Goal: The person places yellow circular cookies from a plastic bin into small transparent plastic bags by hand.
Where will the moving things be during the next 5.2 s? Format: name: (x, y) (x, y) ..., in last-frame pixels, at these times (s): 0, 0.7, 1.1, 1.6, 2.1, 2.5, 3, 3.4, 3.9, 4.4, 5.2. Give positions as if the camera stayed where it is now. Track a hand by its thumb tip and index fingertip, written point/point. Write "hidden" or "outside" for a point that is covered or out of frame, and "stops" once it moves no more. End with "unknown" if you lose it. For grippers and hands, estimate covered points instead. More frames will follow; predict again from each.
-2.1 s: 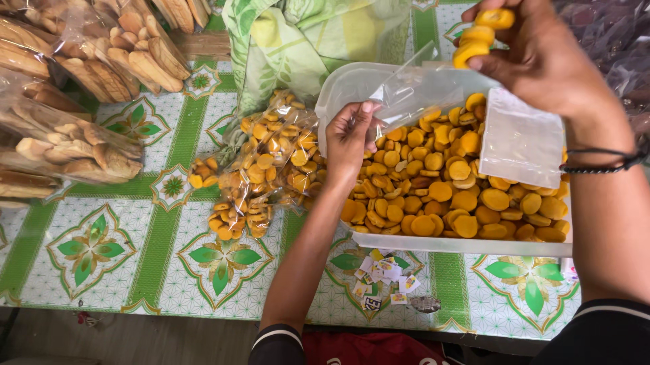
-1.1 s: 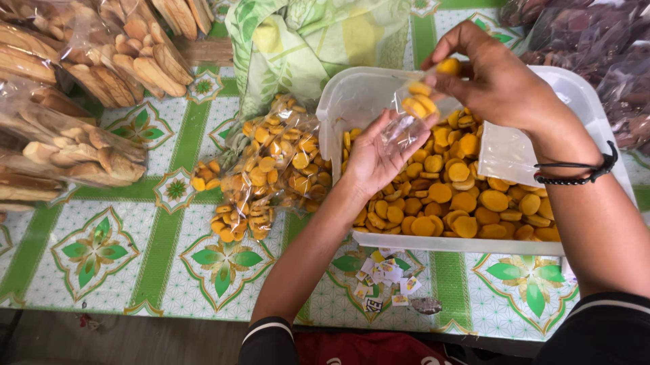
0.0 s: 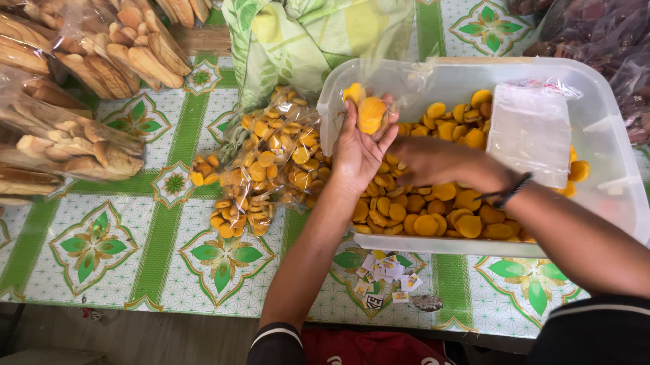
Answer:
small clear plastic bag: (381, 93) (383, 92) (384, 95) (383, 111) (382, 102) stops
handful of yellow round cookies: (368, 109) (371, 113) (372, 115) (377, 130) (369, 128) (369, 129) (369, 130) (370, 130) (367, 131) (364, 131) (368, 125)
single yellow round cookie: hidden (399, 176) (473, 30) hidden hidden hidden hidden hidden hidden hidden hidden
handful of yellow round cookies: hidden hidden hidden hidden hidden hidden hidden (413, 162) (445, 77) (454, 65) (469, 63)
left hand: (346, 104)/(370, 91) (346, 103)/(371, 93) (346, 104)/(373, 96) (362, 105)/(371, 77) (346, 95)/(382, 89) (345, 96)/(376, 87) (347, 95)/(383, 92) (346, 97)/(377, 92) (340, 99)/(380, 96) (337, 99)/(373, 100) (329, 103)/(361, 78)
right hand: (399, 186)/(387, 159) (392, 175)/(388, 168) (483, 25)/(503, 21) (436, 119)/(428, 85) (414, 160)/(414, 146) (411, 168)/(409, 145) (414, 170)/(409, 152) (415, 173)/(402, 166) (458, 68)/(430, 60) (463, 60)/(441, 40) (472, 65)/(462, 43)

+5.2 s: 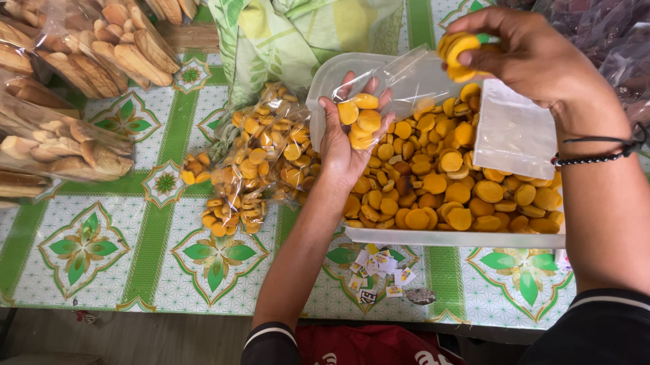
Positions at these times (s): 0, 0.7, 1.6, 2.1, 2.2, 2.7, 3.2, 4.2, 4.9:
small clear plastic bag: (378, 99) (385, 99) (396, 107) (374, 58) (369, 82) (379, 111) (382, 117) (402, 129) (398, 154)
handful of yellow round cookies: (361, 122) (363, 121) (373, 127) hidden hidden hidden hidden hidden hidden
handful of yellow round cookies: (459, 57) (443, 71) (449, 81) hidden hidden hidden hidden hidden hidden
left hand: (320, 100)/(352, 74) (334, 97)/(362, 81) (345, 99)/(382, 84) (334, 96)/(370, 82) (326, 93)/(369, 78) (340, 100)/(374, 85) (345, 103)/(374, 87) (358, 103)/(405, 110) (316, 116)/(361, 87)
right hand: (462, 59)/(452, 37) (451, 73)/(435, 50) (459, 84)/(434, 69) (413, 79)/(394, 40) (403, 81)/(393, 35) (492, 189)/(500, 168) (388, 249)/(384, 240) (443, 121)/(434, 110) (410, 131)/(406, 137)

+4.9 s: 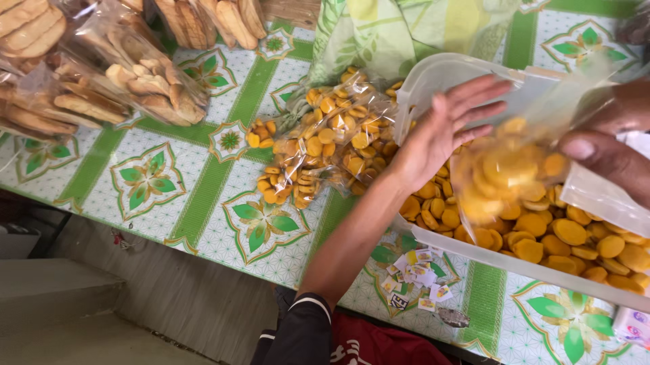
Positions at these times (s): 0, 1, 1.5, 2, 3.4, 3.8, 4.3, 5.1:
small clear plastic bag: hidden hidden hidden (601, 90) (556, 133) (565, 91) (567, 101) (499, 31)
left hand: (436, 104)/(484, 86) (521, 114)/(560, 107) (626, 207)/(609, 182) (615, 111)/(589, 80) (559, 104)/(565, 92) (528, 60)/(528, 54) (538, 71)/(543, 70) (460, 46)/(460, 44)
right hand: (539, 140)/(526, 147) outside outside outside/(638, 90) (626, 100)/(593, 107) (640, 82)/(622, 60) (649, 81)/(631, 78) (488, 163)/(462, 135)

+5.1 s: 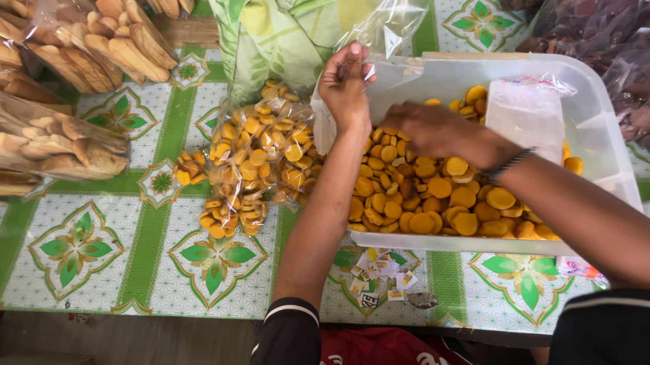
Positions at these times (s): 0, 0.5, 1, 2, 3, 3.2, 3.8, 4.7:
small clear plastic bag: (386, 28) (395, 33) (396, 35) (412, 35) (449, 53) (449, 67) (449, 55) (438, 67)
handful of yellow round cookies: hidden hidden hidden (485, 79) (506, 27) (499, 46) (489, 51) (461, 59)
left hand: (356, 48)/(357, 46) (366, 45)/(369, 45) (367, 47)/(370, 48) (373, 50)/(380, 50) (428, 78)/(426, 53) (434, 84)/(445, 65) (419, 72)/(431, 74) (412, 62)/(437, 66)
right hand: (411, 149)/(383, 128) (390, 150)/(370, 136) (384, 161)/(364, 136) (512, 94)/(490, 48) (492, 55)/outside (485, 62)/(520, 26) (484, 62)/(511, 42) (452, 70)/(452, 43)

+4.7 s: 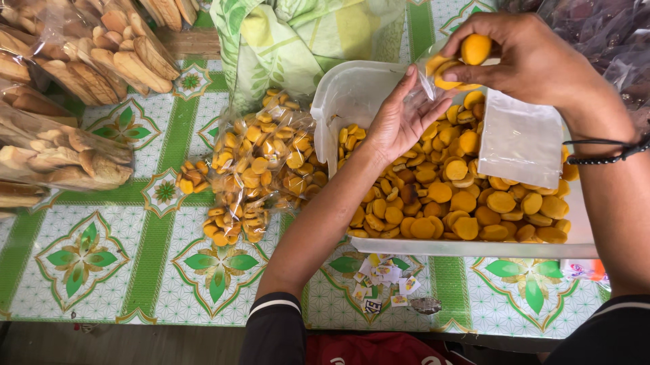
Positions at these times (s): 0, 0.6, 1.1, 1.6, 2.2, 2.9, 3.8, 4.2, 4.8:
small clear plastic bag: (435, 73) (438, 66) (396, 52) (398, 46) (404, 49) (402, 51) (387, 54) stops
handful of yellow round cookies: (457, 65) (431, 81) (388, 68) (388, 66) (392, 67) (389, 68) (378, 67) stops
handful of yellow round cookies: hidden hidden hidden hidden hidden (395, 156) (425, 130) (405, 148) hidden
left hand: (410, 69)/(435, 71) (397, 66)/(427, 65) (368, 60)/(390, 45) (370, 59)/(388, 44) (375, 57)/(390, 42) (373, 57)/(387, 42) (360, 57)/(379, 45) stops
right hand: (449, 76)/(448, 50) (468, 52)/(472, 32) (481, 21)/(485, 22) (402, 161)/(402, 147) (410, 154)/(389, 145) (408, 162)/(391, 148) (416, 138)/(412, 127) (404, 151)/(395, 146) (407, 186)/(388, 165)

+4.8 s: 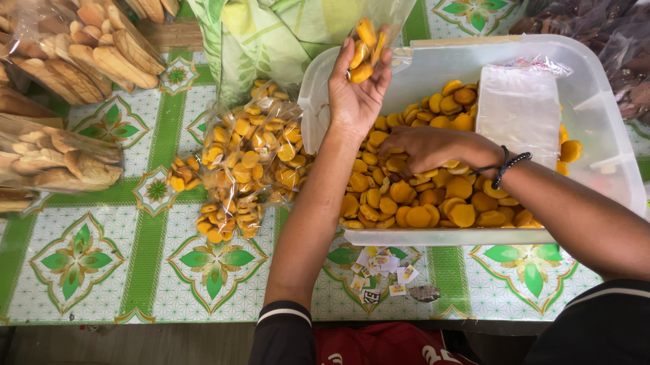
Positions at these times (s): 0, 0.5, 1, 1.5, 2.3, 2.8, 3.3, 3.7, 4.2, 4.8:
small clear plastic bag: (374, 36) (375, 37) (375, 31) (375, 32) (375, 32) (378, 31) (388, 30) (403, 45) (388, 38) (391, 52)
handful of yellow round cookies: (365, 51) (366, 52) (364, 49) (364, 49) (365, 50) (368, 49) (375, 52) (388, 63) hidden hidden
handful of yellow round cookies: hidden hidden hidden hidden hidden hidden outside (467, 13) hidden hidden
left hand: (346, 41)/(366, 28) (347, 41)/(368, 28) (346, 39)/(364, 25) (346, 38)/(365, 24) (347, 42)/(365, 28) (348, 40)/(367, 26) (357, 38)/(371, 21) (373, 48)/(388, 32) (353, 44)/(372, 19) (362, 46)/(393, 30)
right hand: (401, 176)/(381, 155) (388, 172)/(374, 154) (375, 169)/(358, 149) (369, 177)/(351, 144) (383, 166)/(359, 144) (378, 169)/(357, 149) outside (464, 41)/(440, 0) (470, 12)/(441, 14) (485, 139)/(499, 112)

